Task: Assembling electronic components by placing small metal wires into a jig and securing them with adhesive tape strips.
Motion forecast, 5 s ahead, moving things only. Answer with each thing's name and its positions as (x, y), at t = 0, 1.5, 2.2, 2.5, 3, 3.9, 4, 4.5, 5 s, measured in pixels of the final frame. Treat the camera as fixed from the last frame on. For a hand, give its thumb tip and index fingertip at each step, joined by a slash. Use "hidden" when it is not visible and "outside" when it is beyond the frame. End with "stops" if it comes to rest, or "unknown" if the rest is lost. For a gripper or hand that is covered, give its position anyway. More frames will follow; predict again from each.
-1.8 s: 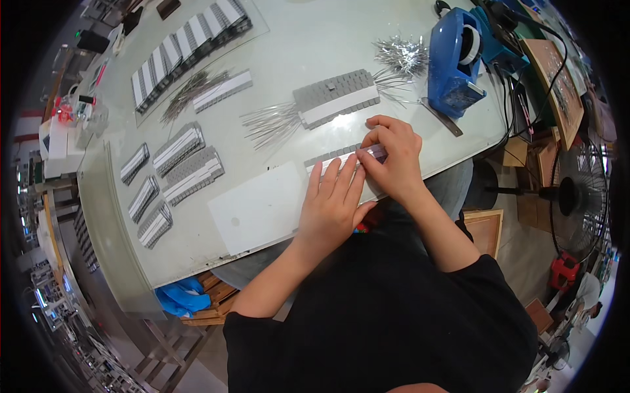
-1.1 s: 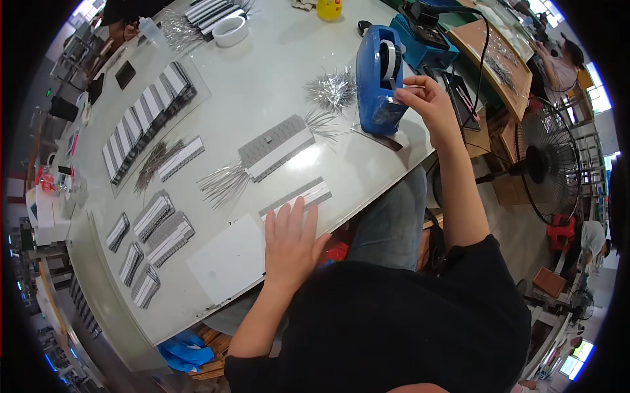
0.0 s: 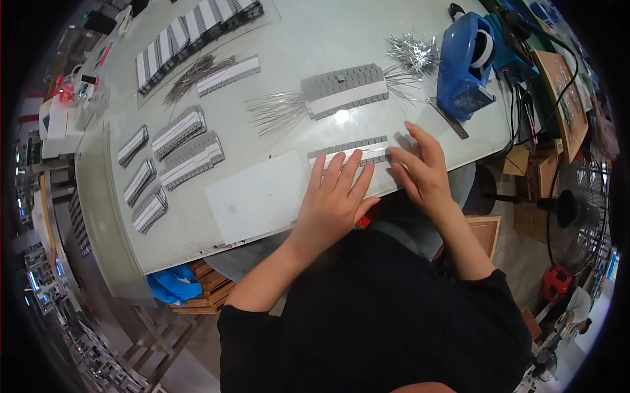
gray jig strip with white band: (348, 153) (344, 159) (288, 164) (273, 164) stops
gray jig strip with white band: hidden hidden (345, 101) (348, 104) (375, 155) stops
thin metal wires: hidden hidden hidden hidden (418, 150) (391, 153) (388, 152) hidden hidden
left hand: (371, 200)/(367, 167) (372, 199)/(365, 168) (319, 204)/(307, 168) (321, 201)/(309, 170) (381, 213)/(378, 180) (376, 203)/(370, 174) (378, 201)/(370, 174) (379, 201)/(371, 172) (379, 205)/(376, 177)
right hand: (396, 167)/(395, 149) (376, 156)/(377, 150) (369, 109)/(359, 82) (369, 110)/(357, 86) (420, 177)/(424, 161) (405, 175)/(414, 150) (403, 176)/(410, 149) (367, 181)/(372, 153) (359, 154)/(366, 149)

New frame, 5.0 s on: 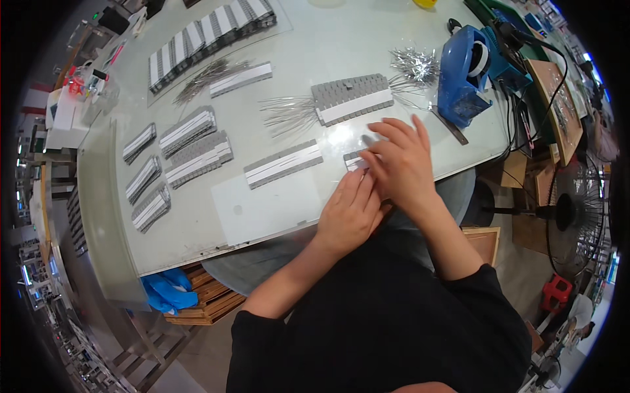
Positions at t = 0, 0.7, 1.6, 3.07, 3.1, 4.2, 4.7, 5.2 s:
small piece of white tape: hidden hidden hidden hidden hidden (477, 82) (479, 118) (400, 155)
thin metal wires: hidden (381, 157) (384, 156) (385, 155) (385, 155) hidden (401, 153) hidden
left hand: (384, 210)/(381, 181) (381, 207)/(381, 179) (390, 193)/(384, 163) stops
right hand: (365, 158)/(372, 153) (394, 151)/(405, 150) (394, 151)/(404, 149) (395, 150)/(405, 144) (395, 150)/(405, 144) (474, 89)/(485, 85) (474, 123)/(490, 120) (415, 156)/(413, 152)

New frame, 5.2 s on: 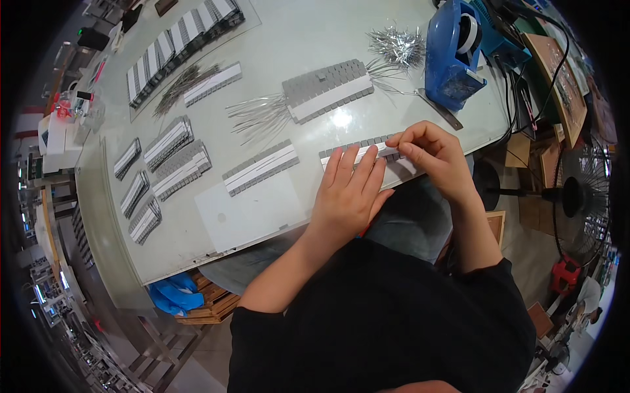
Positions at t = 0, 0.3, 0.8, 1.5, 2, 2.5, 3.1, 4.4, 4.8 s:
gray jig strip with white band: (360, 154) (361, 153) (360, 154) (361, 155) (360, 183) (335, 183) (263, 166) (259, 169) (259, 169)
gray jig strip with white band: hidden hidden hidden hidden hidden (335, 99) (366, 139) (371, 148) (370, 153)
left hand: (386, 193)/(379, 160) (386, 193)/(379, 163) (385, 192)/(379, 162) (388, 195)/(375, 156) (368, 200)/(359, 168) (342, 198)/(326, 173) (272, 180)/(256, 155) (373, 166)/(368, 139) (371, 169)/(366, 146)
right hand: (401, 148)/(400, 143) (401, 146)/(399, 140) (394, 152)/(396, 149) (396, 132)/(404, 115) (362, 121)/(354, 98) (356, 99)/(343, 78) (390, 146)/(379, 126) (438, 169)/(447, 159) (440, 177)/(451, 165)

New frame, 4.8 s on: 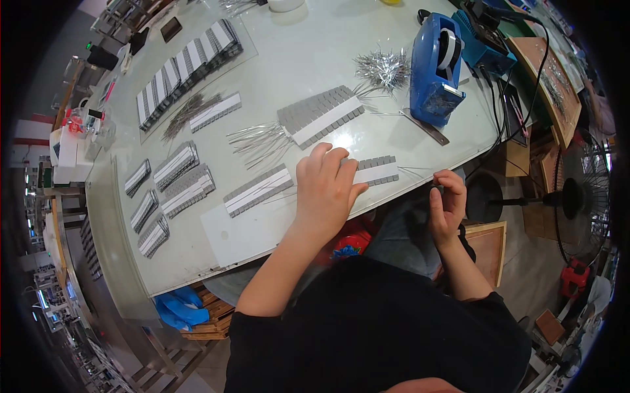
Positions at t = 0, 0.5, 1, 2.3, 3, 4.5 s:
gray jig strip with white band: (359, 173) (333, 198) (313, 222) (339, 187) stops
gray jig strip with white band: hidden (354, 174) (366, 147) stops
left hand: (362, 188)/(355, 167) (318, 210)/(315, 190) (298, 228)/(295, 207) (363, 232)/(350, 198) (362, 228)/(351, 196) (361, 226)/(351, 197)
right hand: (430, 192)/(439, 180) (426, 210)/(438, 199) (380, 181)/(379, 148) (373, 214)/(378, 180) (364, 214)/(362, 184) (355, 181)/(363, 179)

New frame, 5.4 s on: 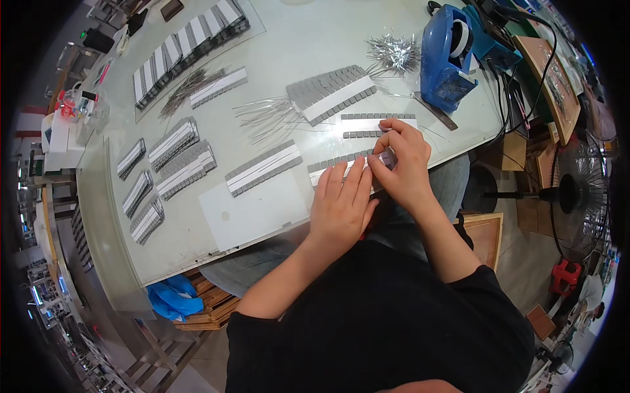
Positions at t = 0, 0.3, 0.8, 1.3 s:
right hand: (375, 160)/(380, 152) (380, 163)/(385, 155) (443, 122)/(455, 110) (461, 72)/(476, 68)

